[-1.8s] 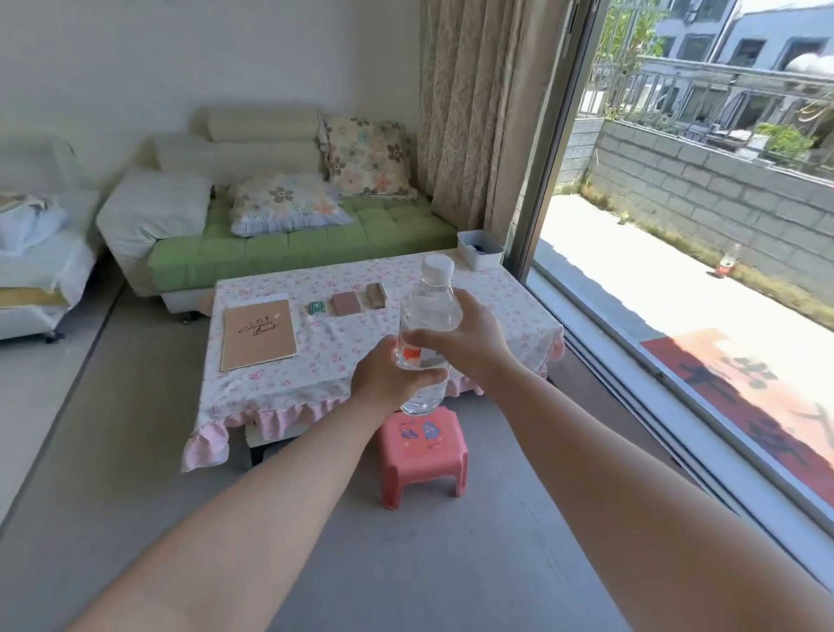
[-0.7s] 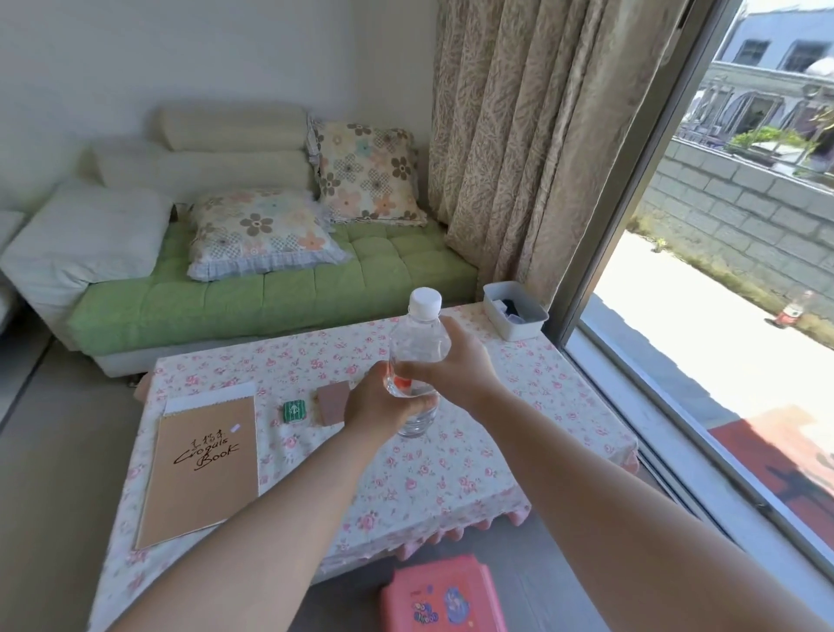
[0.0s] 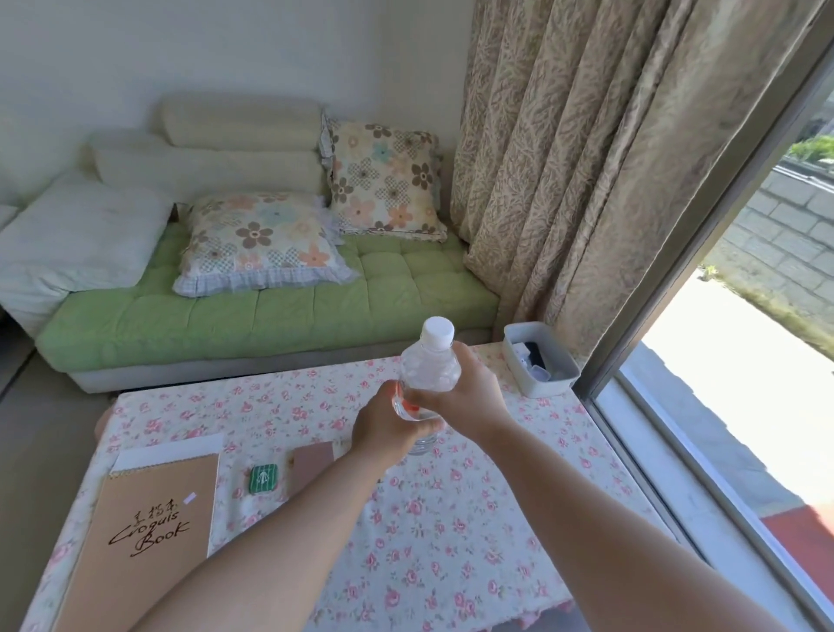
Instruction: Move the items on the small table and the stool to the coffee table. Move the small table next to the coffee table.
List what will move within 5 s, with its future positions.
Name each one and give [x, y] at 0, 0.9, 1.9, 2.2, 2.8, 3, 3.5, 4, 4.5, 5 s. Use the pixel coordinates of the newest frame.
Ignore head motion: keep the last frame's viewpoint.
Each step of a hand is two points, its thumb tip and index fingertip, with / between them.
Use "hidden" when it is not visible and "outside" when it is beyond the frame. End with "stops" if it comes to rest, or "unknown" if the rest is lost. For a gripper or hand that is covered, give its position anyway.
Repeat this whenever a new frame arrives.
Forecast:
clear plastic water bottle: [427, 384] [401, 368] [395, 390] [394, 388] [394, 388] [394, 388] [394, 388] hidden hidden hidden
left hand: [447, 418]/[416, 397] [408, 382]/[397, 370] [396, 406]/[382, 390] [388, 404]/[378, 395] [389, 389]/[382, 383] [395, 418]/[387, 406] [514, 506]/[507, 478] outside unknown
right hand: [406, 399]/[429, 353] [385, 372]/[412, 352] [392, 399]/[417, 376] [399, 392]/[426, 379] [416, 403]/[432, 401] [425, 435]/[441, 428] [563, 606]/[589, 597] unknown

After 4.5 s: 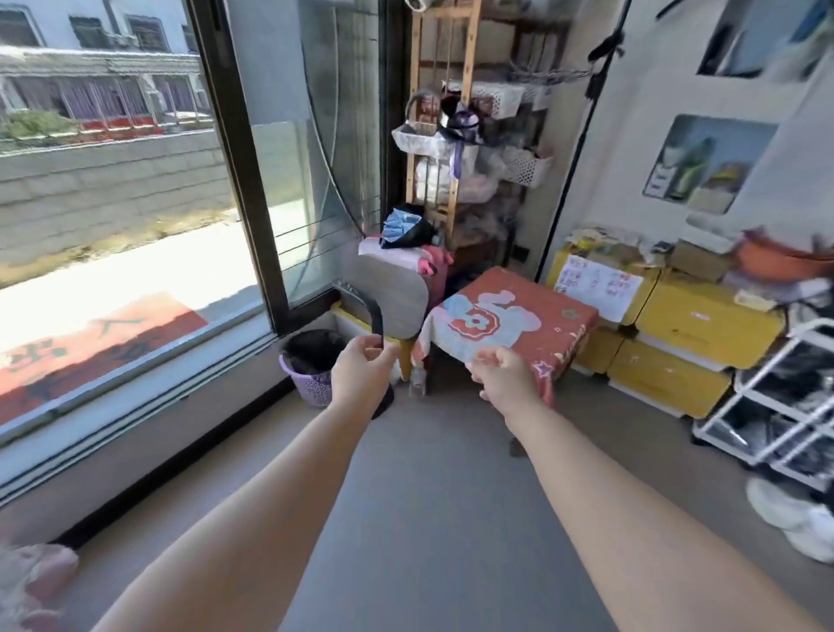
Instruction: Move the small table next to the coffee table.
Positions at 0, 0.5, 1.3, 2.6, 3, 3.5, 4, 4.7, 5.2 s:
small table with red unicorn cloth: [511, 322] [511, 322] [511, 322] [511, 322] [511, 322] [522, 326] [525, 327] [541, 323] [550, 344]
left hand: [396, 338]/[381, 336] [563, 316]/[536, 314] [580, 246]/[563, 248] [525, 269]/[514, 277] [502, 300]/[492, 311] [489, 328]/[481, 340] [491, 331]/[490, 344] [525, 333]/[531, 361] [578, 365]/[592, 393]
right hand: [469, 358]/[471, 351] [614, 329]/[611, 325] [629, 257]/[626, 255] [568, 259]/[565, 261] [550, 277]/[547, 277] [540, 290]/[544, 292] [542, 294]/[548, 298] [533, 273]/[533, 277] [517, 285]/[512, 289]

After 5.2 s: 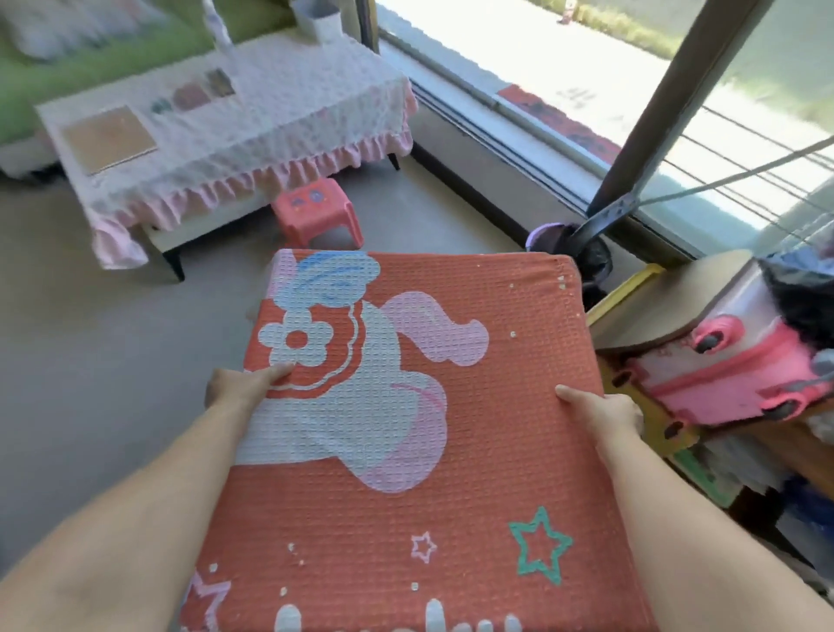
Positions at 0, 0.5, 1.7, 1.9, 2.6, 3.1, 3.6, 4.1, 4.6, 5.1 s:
small table with red unicorn cloth: [424, 424] [255, 338] outside outside outside outside outside outside outside outside
left hand: [306, 364]/[275, 382] [103, 317]/[84, 350] outside outside outside outside outside outside outside outside
right hand: [564, 391]/[585, 410] [357, 261]/[403, 274] [54, 170]/[101, 176] [11, 171]/[62, 179] outside/[22, 160] outside/[11, 174] outside/[2, 205] [13, 234]/[39, 236] [28, 242]/[60, 244] [27, 242]/[63, 244]

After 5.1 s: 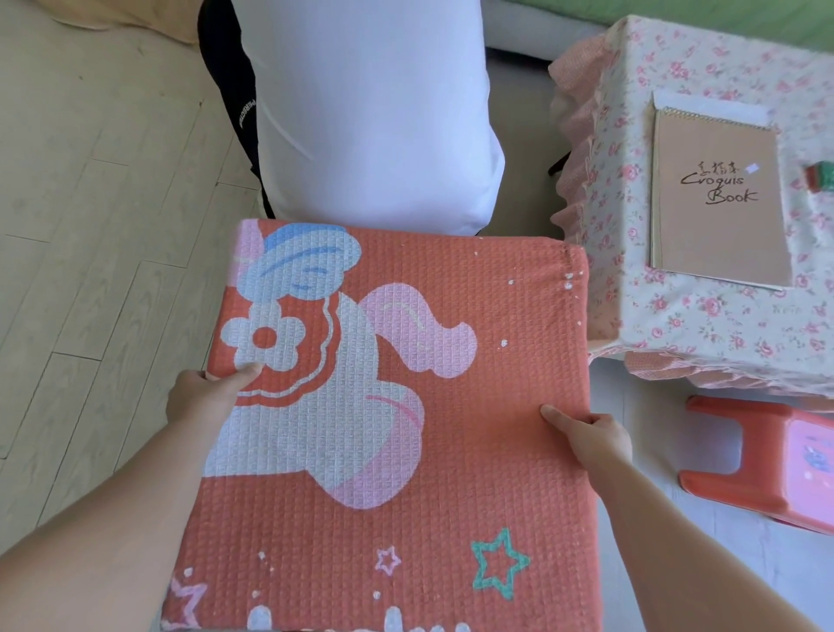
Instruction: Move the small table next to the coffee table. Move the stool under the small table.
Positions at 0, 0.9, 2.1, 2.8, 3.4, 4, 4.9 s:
small table with red unicorn cloth: [397, 424] [408, 367] [432, 213] [439, 188] [436, 155] stops
left hand: [263, 360]/[244, 383] [292, 296]/[250, 325] [346, 112]/[325, 122] [362, 102]/[310, 93] [507, 99]/[446, 71] outside outside
right hand: [541, 403]/[569, 419] [551, 344]/[578, 356] [572, 175]/[589, 187] [558, 158]/[598, 156] [672, 157]/[710, 157] outside outside

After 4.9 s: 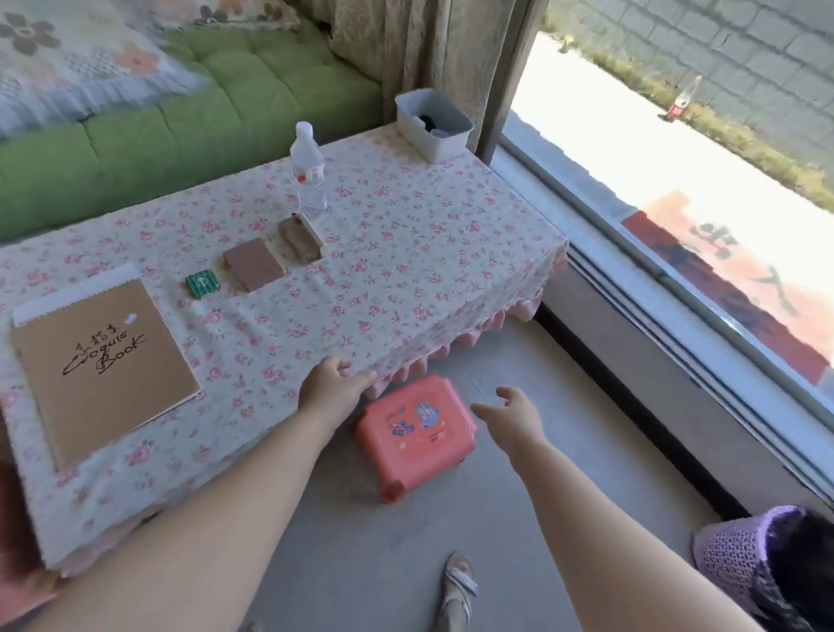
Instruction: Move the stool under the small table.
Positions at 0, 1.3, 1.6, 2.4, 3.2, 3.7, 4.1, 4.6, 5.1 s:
pink plastic stool: [416, 430] [416, 431] [424, 435] [368, 566] outside outside outside outside outside
left hand: [371, 367]/[347, 358] [391, 432]/[369, 443] [403, 426]/[379, 440] [314, 578]/[278, 594] outside outside outside outside outside
right hand: [472, 405]/[496, 388] [447, 413]/[461, 394] [452, 418]/[462, 405] [419, 524]/[435, 482] outside outside outside outside outside

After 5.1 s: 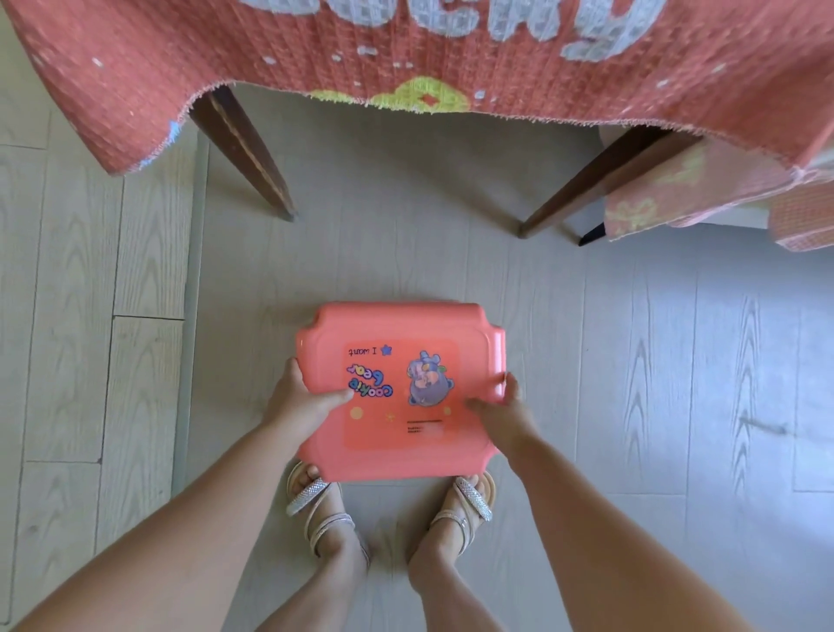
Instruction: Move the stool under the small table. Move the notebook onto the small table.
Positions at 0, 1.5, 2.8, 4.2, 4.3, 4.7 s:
pink plastic stool: [400, 390] [441, 348] stops

